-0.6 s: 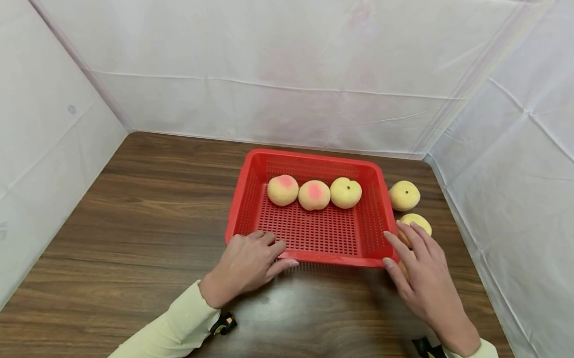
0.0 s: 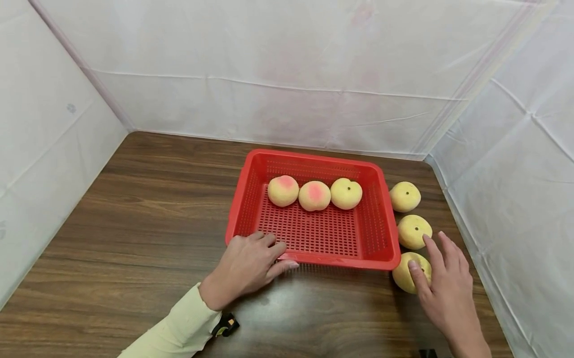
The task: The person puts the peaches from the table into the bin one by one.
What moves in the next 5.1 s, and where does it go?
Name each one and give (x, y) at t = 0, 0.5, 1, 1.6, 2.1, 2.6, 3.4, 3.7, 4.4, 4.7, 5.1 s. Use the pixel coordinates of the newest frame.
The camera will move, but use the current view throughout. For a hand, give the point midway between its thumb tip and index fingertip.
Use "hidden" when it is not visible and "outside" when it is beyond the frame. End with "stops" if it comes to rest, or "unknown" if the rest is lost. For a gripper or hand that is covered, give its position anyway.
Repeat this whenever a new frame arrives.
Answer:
yellow peach: (412, 272) (410, 270) (410, 270) (413, 269) (422, 268) (426, 267) (427, 256) (415, 246) (384, 228) (370, 222) (351, 217)
right hand: (412, 249) (397, 260) (391, 263) (394, 265) (402, 264) (407, 263) (407, 252) (397, 241) (366, 226) (352, 223) (333, 219)

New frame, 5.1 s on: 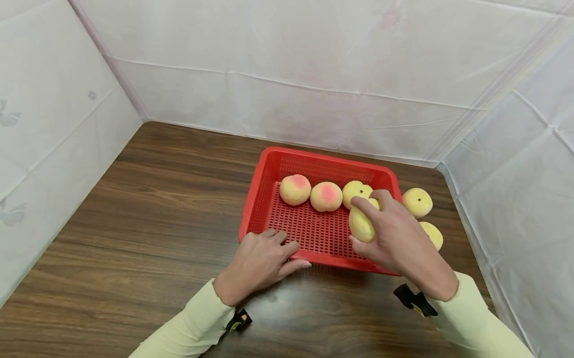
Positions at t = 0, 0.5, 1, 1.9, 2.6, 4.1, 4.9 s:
yellow peach: (367, 221) (346, 210) (322, 204) (287, 197) (285, 206) (282, 219) (283, 220)
right hand: (347, 222) (326, 212) (303, 208) (268, 207) (266, 216) (264, 229) (264, 230)

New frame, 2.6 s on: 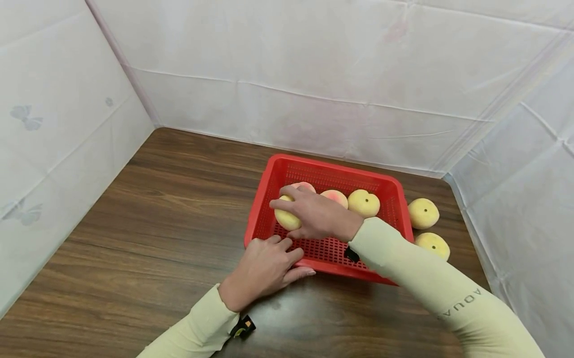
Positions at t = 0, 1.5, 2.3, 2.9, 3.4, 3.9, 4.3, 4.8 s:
yellow peach: (291, 212) (288, 225) stops
right hand: (272, 222) (269, 235) (269, 236) (271, 232) (276, 228) (295, 221) (316, 213) (345, 203)

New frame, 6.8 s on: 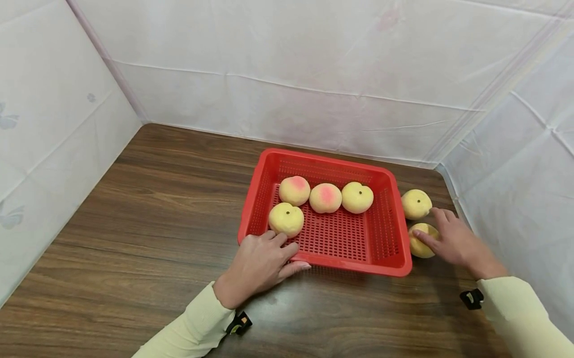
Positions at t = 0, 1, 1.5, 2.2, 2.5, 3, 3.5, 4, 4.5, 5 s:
yellow peach: (424, 241) (424, 238) (423, 238) (425, 238) (427, 237) (433, 234) (438, 231) (440, 227) (437, 224) (431, 219)
right hand: (416, 220) (400, 232) (398, 233) (402, 233) (406, 232) (412, 229) (417, 226) (418, 223) (416, 218) (411, 215)

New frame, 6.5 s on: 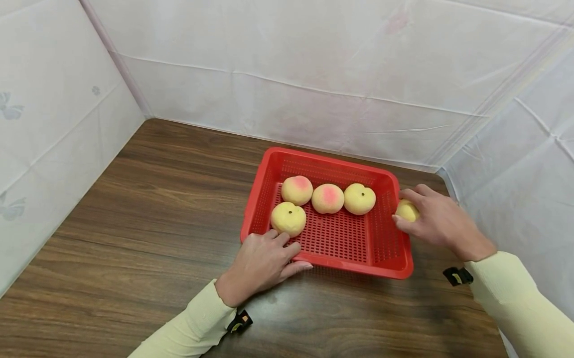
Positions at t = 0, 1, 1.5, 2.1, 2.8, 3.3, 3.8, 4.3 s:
yellow peach: (413, 212) (394, 209) (376, 208) (358, 208) (346, 208) (339, 210) (336, 211) (333, 214)
right hand: (390, 210) (373, 209) (354, 206) (335, 206) (324, 207) (317, 208) (313, 210) (309, 215)

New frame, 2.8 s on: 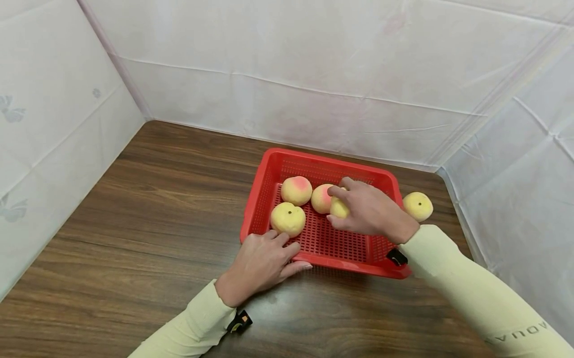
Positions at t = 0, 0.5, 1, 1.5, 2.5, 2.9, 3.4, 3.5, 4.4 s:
yellow peach: (345, 208) (338, 209) (336, 211) (332, 214) (330, 218) (329, 220) (327, 222) (326, 224) (323, 227)
right hand: (324, 207) (317, 208) (312, 211) (308, 215) (306, 223) (304, 225) (303, 227) stops

